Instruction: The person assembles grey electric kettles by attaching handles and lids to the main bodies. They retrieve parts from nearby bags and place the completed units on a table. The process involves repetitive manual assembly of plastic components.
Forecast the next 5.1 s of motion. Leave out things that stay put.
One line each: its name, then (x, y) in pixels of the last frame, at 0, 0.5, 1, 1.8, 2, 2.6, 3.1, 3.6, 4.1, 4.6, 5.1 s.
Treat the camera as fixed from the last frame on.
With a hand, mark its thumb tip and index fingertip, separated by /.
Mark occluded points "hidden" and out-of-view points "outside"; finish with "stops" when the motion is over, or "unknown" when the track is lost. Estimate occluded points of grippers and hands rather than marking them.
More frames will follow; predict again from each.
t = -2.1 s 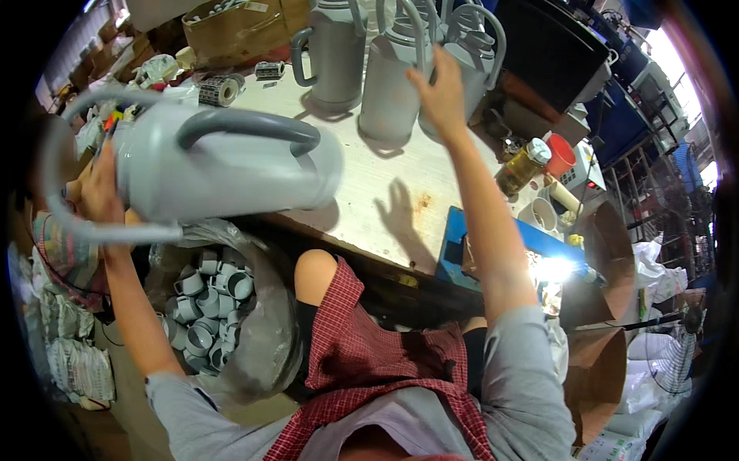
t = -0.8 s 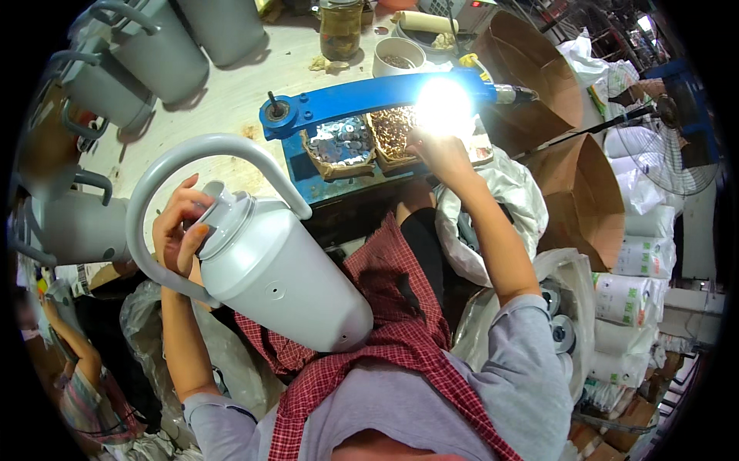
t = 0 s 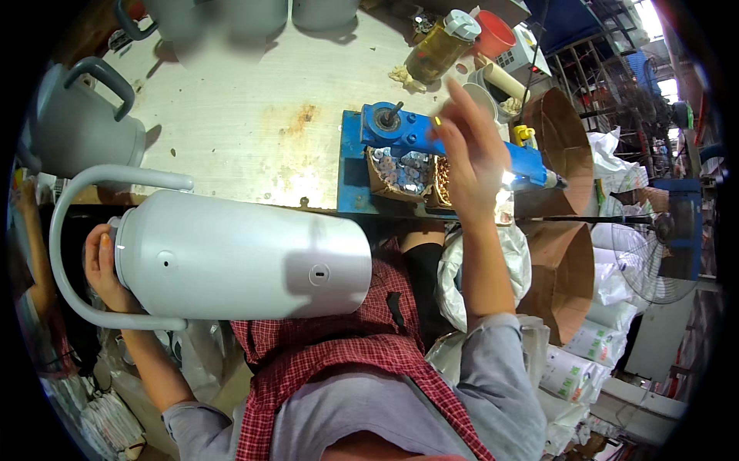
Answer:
grey kettle body with loop handle: (245, 259) (231, 237) (236, 244) (236, 218) (241, 210) (346, 146) (415, 144) (401, 135) (375, 116) (386, 127) (399, 135)
dark grey side handle: hidden hidden hidden hidden hidden hidden hidden hidden (473, 267) (515, 290) (545, 262)
left hand: (105, 239)/(110, 229) (100, 263)/(101, 246) (107, 279)/(106, 262) (107, 264)/(109, 247) (109, 257)/(113, 240) (174, 153)/(181, 139) (319, 134)/(289, 103) (273, 121)/(266, 97) (263, 107)/(255, 85) (270, 107)/(264, 85) (282, 116)/(272, 92)
right hand: (443, 120)/(438, 104) (390, 101)/(402, 103) (423, 138)/(419, 128) (441, 132)/(441, 114) (421, 113)/(413, 95) (475, 183)/(472, 176) (521, 194)/(518, 181) (490, 205)/(505, 194) (466, 264)/(472, 272) (509, 288)/(520, 279) (540, 263)/(548, 248)

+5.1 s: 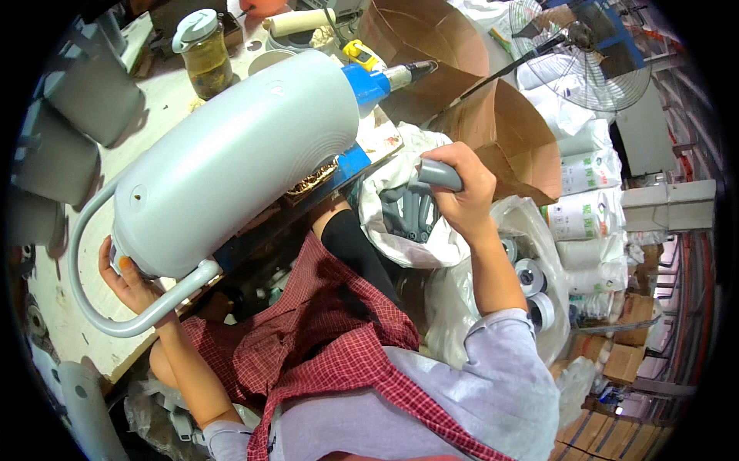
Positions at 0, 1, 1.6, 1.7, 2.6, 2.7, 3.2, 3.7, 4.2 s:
grey kettle body with loop handle: (231, 159) (199, 182) (177, 193) (180, 190) (164, 212) (160, 215) (160, 213) (157, 222) (145, 229)
dark grey side handle: (439, 174) (287, 81) (268, 104) (258, 136) (150, 157) (149, 159) (151, 159) (147, 167) (70, 189)
left hand: (122, 258)/(110, 241) (147, 245)/(130, 226) (141, 248)/(125, 227) (139, 245)/(127, 225) (158, 241)/(135, 222) (156, 241)/(131, 223) (161, 241)/(131, 226) (159, 244)/(134, 226) (78, 296)/(70, 276)
right hand: (436, 177)/(429, 159) (258, 47)/(255, 38) (308, 125)/(231, 130) (281, 105)/(200, 111) (171, 159)/(125, 153) (169, 160)/(125, 154) (172, 162)/(127, 157) (162, 173)/(129, 165) (93, 185)/(60, 170)

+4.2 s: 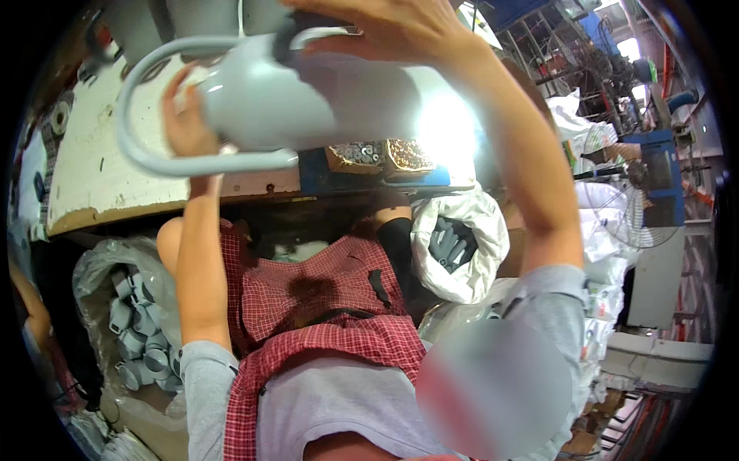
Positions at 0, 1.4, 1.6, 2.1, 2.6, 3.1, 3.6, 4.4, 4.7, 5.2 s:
grey kettle body with loop handle: (323, 98) (211, 181) (209, 183) (209, 194) (227, 183) (250, 147) (283, 127) (269, 131) stops
dark grey side handle: (318, 17) (130, 122) (115, 124) (136, 133) (163, 122) (207, 80) (259, 67) (229, 57) (214, 62) (206, 60)
left hand: (186, 95)/(187, 78) (103, 242)/(103, 225) (102, 247)/(98, 230) (96, 253)/(93, 234) (96, 242)/(94, 227) (107, 209)/(105, 194) (137, 164)/(143, 151) (132, 150)/(141, 135) (126, 145)/(138, 130) (124, 148)/(134, 132)
right hand: (336, 35)/(328, 0) (338, 84)/(340, 83) (361, 101)/(360, 92) (370, 158)/(370, 154) (366, 85)/(367, 70) (378, 115)/(385, 87) (393, 115)/(401, 105) (338, 46)/(334, 20) (340, 60)/(335, 28) (342, 68)/(338, 40)

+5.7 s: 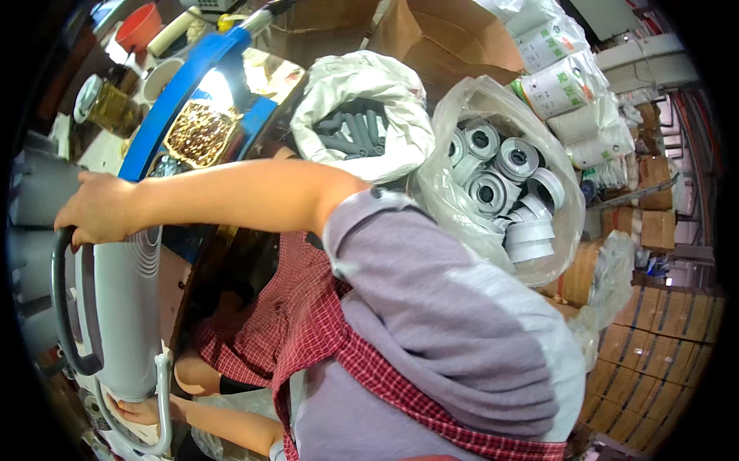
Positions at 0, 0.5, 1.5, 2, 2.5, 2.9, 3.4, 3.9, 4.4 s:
grey kettle body with loop handle: (125, 311) (116, 359) (199, 323) (174, 387) (160, 411) (153, 417) (154, 424) (119, 449) hidden
grey kettle body with loop handle: (42, 269) (42, 269) (42, 269) (42, 269) (42, 269) (42, 269) (42, 269) (42, 267) (162, 357)
dark grey side handle: (62, 302) hidden (127, 366) (133, 426) (120, 427) (115, 446) (119, 447) (94, 412) hidden
round grey base cap: (464, 167) (469, 166) (112, 363) outside (113, 457) hidden hidden (141, 431) hidden
left hand: (117, 406)/(106, 394) (131, 425)/(119, 422) (185, 427)/(174, 417) (203, 448)/(197, 441) outside outside outside unknown
right hand: (84, 252)/(71, 232) (460, 163)/(476, 160) (239, 262)/(189, 174) (209, 362)/(132, 325) (109, 328)/(112, 304) (56, 314)/(48, 292) (118, 387)/(90, 351) unknown

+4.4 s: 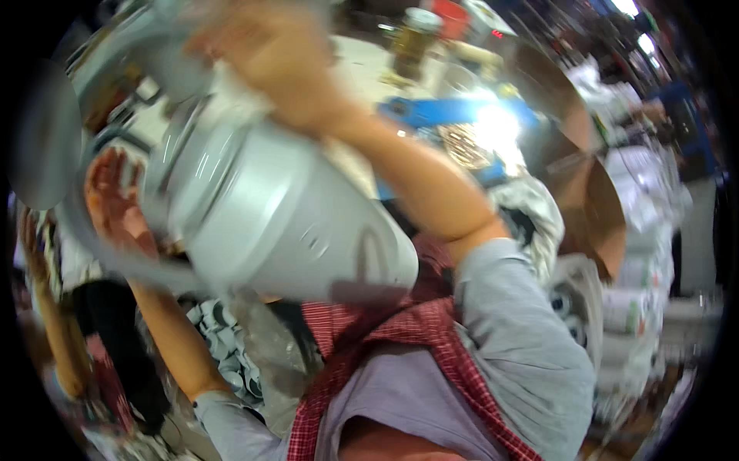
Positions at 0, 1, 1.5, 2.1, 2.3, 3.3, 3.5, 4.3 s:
grey kettle body with loop handle: (283, 219) (363, 266) (359, 259) (354, 261) (353, 264) (287, 240) (271, 222) (337, 152)
left hand: (89, 205)/(97, 170) (268, 191)/(298, 183) (281, 215)/(281, 215) (272, 234)/(257, 248) (275, 236)/(262, 247) (157, 309)/(168, 283) (158, 305)/(168, 283) (191, 217)/(211, 200)
right hand: (230, 72)/(228, 49) (458, 148)/(458, 144) (442, 113)/(439, 109) (398, 97)/(401, 96) (402, 100)/(402, 93) (422, 94)/(416, 84) (417, 96)/(410, 88) (466, 124)/(457, 104)

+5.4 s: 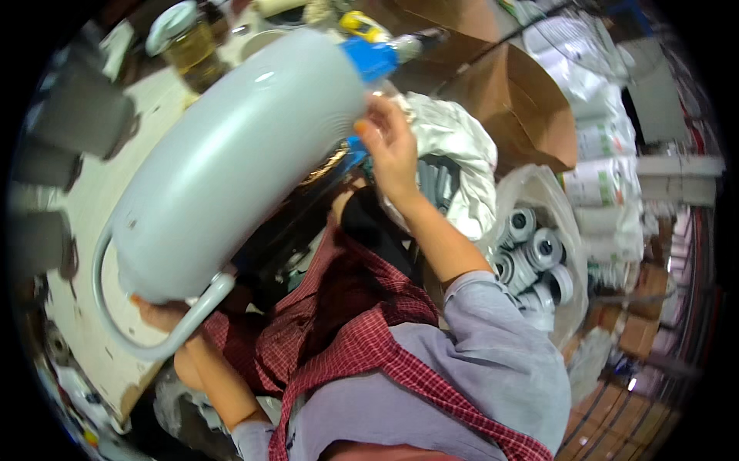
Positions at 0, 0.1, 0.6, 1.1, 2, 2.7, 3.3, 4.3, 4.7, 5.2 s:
grey kettle body with loop handle: (237, 161) (230, 163) (220, 160) (243, 156) (185, 204) (173, 224) (168, 229) (163, 240) (202, 215) (163, 291)
dark grey side handle: hidden hidden (436, 174) (458, 129) (173, 108) (143, 179) (142, 179) (139, 185) (145, 150) (63, 309)
left hand: (133, 296)/(140, 271) (129, 297)/(137, 270) (120, 290)/(130, 266) (136, 274)/(151, 261) (145, 270)/(174, 254) (152, 261)/(173, 257) (153, 263)/(175, 261) (150, 266)/(171, 257) (142, 248)/(172, 241) (119, 381)/(119, 358)
right hand: (368, 123)/(369, 108) (388, 143)/(390, 131) (425, 179)/(440, 175) (453, 162)/(457, 130) (183, 133)/(172, 73) (162, 195)/(126, 166) (155, 192)/(127, 168) (155, 203)/(128, 176) (141, 186)/(140, 137) (104, 234)/(72, 207)

